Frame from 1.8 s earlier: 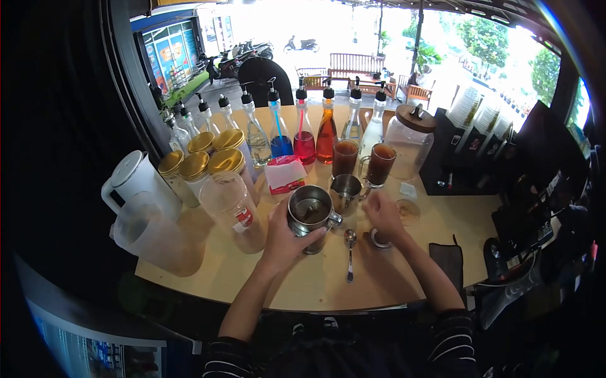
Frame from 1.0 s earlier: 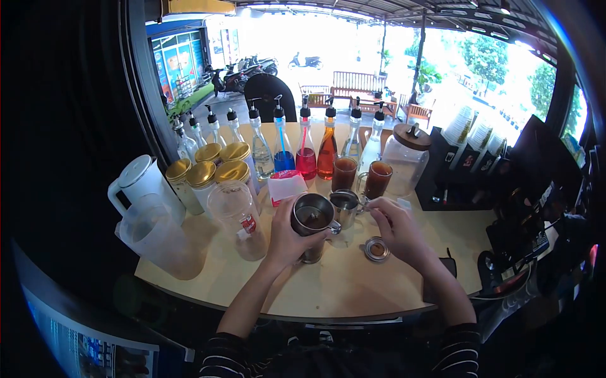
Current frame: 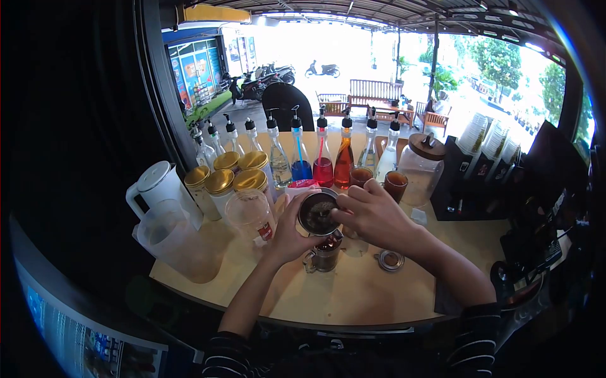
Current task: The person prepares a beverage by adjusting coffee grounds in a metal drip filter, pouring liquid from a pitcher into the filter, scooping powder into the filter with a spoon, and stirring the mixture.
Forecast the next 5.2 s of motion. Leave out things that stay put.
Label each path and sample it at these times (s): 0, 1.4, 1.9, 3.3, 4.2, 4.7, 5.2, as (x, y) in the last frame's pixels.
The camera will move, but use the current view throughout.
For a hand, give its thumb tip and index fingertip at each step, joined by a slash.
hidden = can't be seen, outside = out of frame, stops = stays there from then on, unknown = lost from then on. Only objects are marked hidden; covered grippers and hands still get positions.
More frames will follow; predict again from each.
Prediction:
metal spoon: (333, 214) (328, 215) (326, 208) (315, 212) (321, 208) (333, 210) (327, 215)
left hand: (327, 237)/(316, 192) (332, 238)/(314, 188) (335, 229)/(309, 190) (325, 238)/(313, 191) (333, 226)/(300, 190) (329, 235)/(319, 191) (327, 242)/(320, 195)
right hand: (348, 225)/(345, 221) (344, 225)/(343, 218) (340, 223)/(337, 214) (335, 222)/(329, 219) (334, 220)/(329, 209) (345, 217)/(343, 215) (340, 219)/(341, 219)

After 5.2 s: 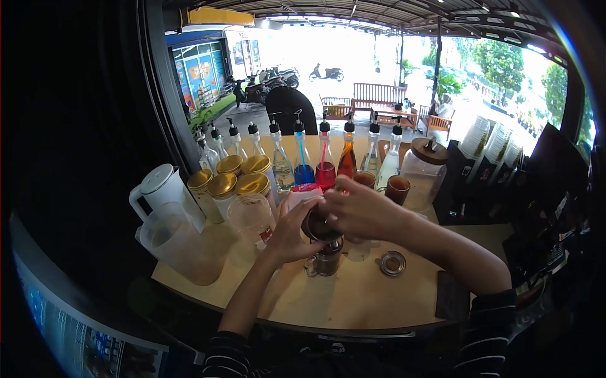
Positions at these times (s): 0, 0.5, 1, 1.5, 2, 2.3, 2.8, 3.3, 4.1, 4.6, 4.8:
metal drip coffee filter: (320, 224) (323, 221) (323, 222) (326, 232) stops
metal spoon: (327, 220) (329, 219) (339, 212) (341, 214) (343, 212) (331, 206) (307, 211) (301, 213) stops
small steel pitcher: hidden hidden (356, 227) (356, 227) (356, 227) (356, 227) (365, 226) (373, 202) (331, 197) (337, 196) (340, 197)
left hand: (328, 246)/(322, 199) (334, 242)/(315, 201) (337, 239)/(310, 204) (341, 248)/(316, 212) (342, 221)/(342, 212) (330, 213)/(329, 208) (311, 212)/(314, 211) (300, 213)/(304, 212) (303, 217)/(306, 215) (300, 215)/(305, 213) (297, 214)/(299, 212)
right hand: (341, 224)/(341, 224) (340, 225)/(339, 220) (351, 217)/(347, 211) (356, 216)/(354, 210) (347, 213)/(347, 202) (385, 201)/(380, 198) (378, 221)/(375, 228) (387, 185)/(391, 189) (348, 179)/(357, 179) (351, 180)/(362, 180) (354, 180)/(367, 180)

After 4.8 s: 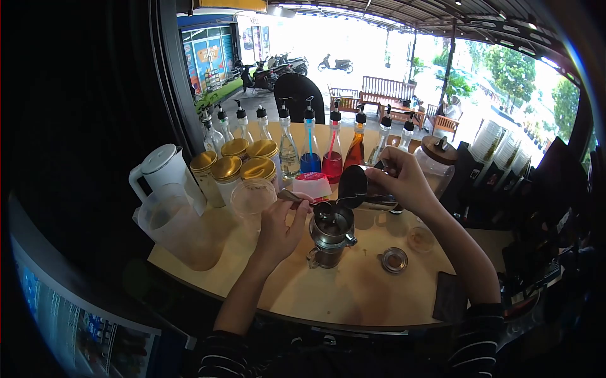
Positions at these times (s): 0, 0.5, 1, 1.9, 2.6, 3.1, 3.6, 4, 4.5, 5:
metal spoon: (305, 202) (296, 201) (302, 202) (311, 201) (305, 200) (306, 201) (306, 211) (318, 213) (345, 220) (346, 225)
small steel pitcher: (365, 188) (362, 182) (377, 179) (373, 190) (381, 188) (375, 187) (372, 222) (368, 223) (380, 223) (380, 223)
left hand: (305, 203)/(308, 201) (297, 202)/(300, 200) (303, 203)/(306, 199) (311, 203)/(313, 199) (307, 205)/(310, 198) (304, 203)/(310, 199) (308, 211)/(314, 206) (318, 217)/(322, 208) (342, 229)/(345, 216) (343, 241)/(322, 203)
right hand: (367, 172)/(380, 173) (366, 164)/(383, 167) (379, 158)/(397, 163) (371, 169)/(380, 168) (382, 170)/(398, 173) (384, 166)/(395, 172) (386, 208)/(391, 213) (384, 215)/(384, 219) (352, 232)/(349, 219) (355, 239)/(348, 228)

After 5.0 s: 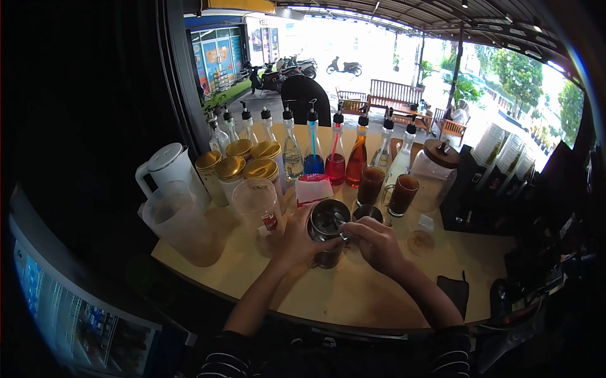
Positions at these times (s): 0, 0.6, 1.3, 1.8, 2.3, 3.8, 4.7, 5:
metal drip coffee filter: (329, 222) (335, 218) (333, 207) (336, 212) (327, 211) (330, 225) (276, 227) (276, 227)
metal spoon: (343, 225) (350, 224) (352, 209) (354, 204) (383, 191) (379, 276) stops
left hand: (340, 241)/(321, 203) (341, 237)/(324, 198) (333, 232)/(330, 188) (336, 237)/(333, 193) (336, 229)/(320, 189) (346, 244)/(323, 203) (266, 232)/(234, 207) (263, 229)/(232, 204)
right hand: (351, 239)/(344, 228) (355, 232)/(353, 223) (363, 208)/(357, 206) (354, 204)/(349, 206) (413, 186)/(400, 182) (375, 288)/(375, 284) (307, 214)/(309, 206) (325, 200)/(327, 193)

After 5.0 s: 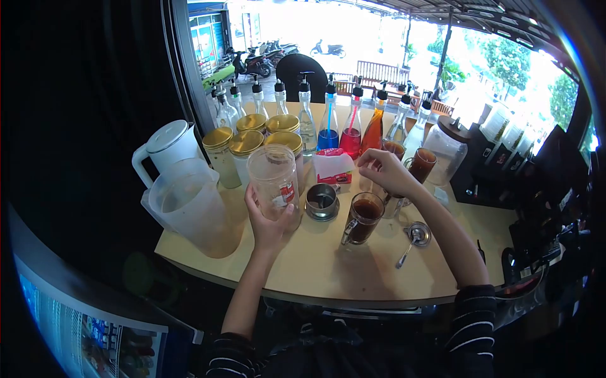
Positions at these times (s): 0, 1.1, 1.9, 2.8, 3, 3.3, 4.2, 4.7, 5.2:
metal drip coffee filter: (322, 202) (327, 187) (374, 199) stops
clear plastic jar with red label: (276, 186) (275, 184) (277, 188) (277, 188) (277, 188) (277, 188) (300, 203) stops
left hand: (294, 207)/(255, 183) (296, 212)/(255, 188) (353, 212)/(346, 194) (349, 208)/(349, 192) (350, 209)/(347, 189) (293, 210)/(262, 190) (296, 234)/(269, 198) stops
right hand: (362, 172)/(362, 165) (340, 197)/(318, 178) (363, 206)/(382, 181) (377, 194)/(374, 192) (376, 199)/(374, 197) (345, 170)/(345, 163) (309, 210)/(305, 208) (307, 210)/(298, 206) (301, 220)/(292, 211)

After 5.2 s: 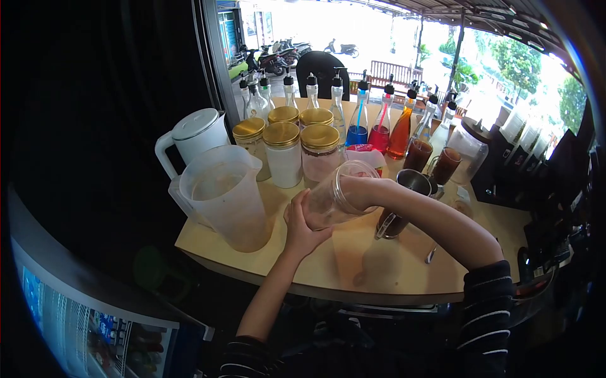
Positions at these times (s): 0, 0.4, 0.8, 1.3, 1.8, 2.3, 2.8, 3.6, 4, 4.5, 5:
clear plastic jar with red label: (340, 196) (340, 197) (339, 195) (340, 191) (316, 187) (309, 187) (309, 185) (309, 185) (308, 186) (311, 186) (328, 188)
white plastic spoon: hidden hidden (332, 206) (344, 194) (400, 160) (445, 182) (434, 172) (442, 181) (433, 186) (431, 189) (355, 168)
right hand: (337, 213)/(327, 204) (343, 207)/(334, 203) (349, 197)/(339, 196) (374, 182)/(366, 182) (424, 163)/(417, 157) (461, 191)/(459, 180) (450, 184)/(447, 169) (457, 193)/(455, 180) (452, 204)/(449, 188) (453, 210)/(447, 195) (382, 170)/(364, 157)

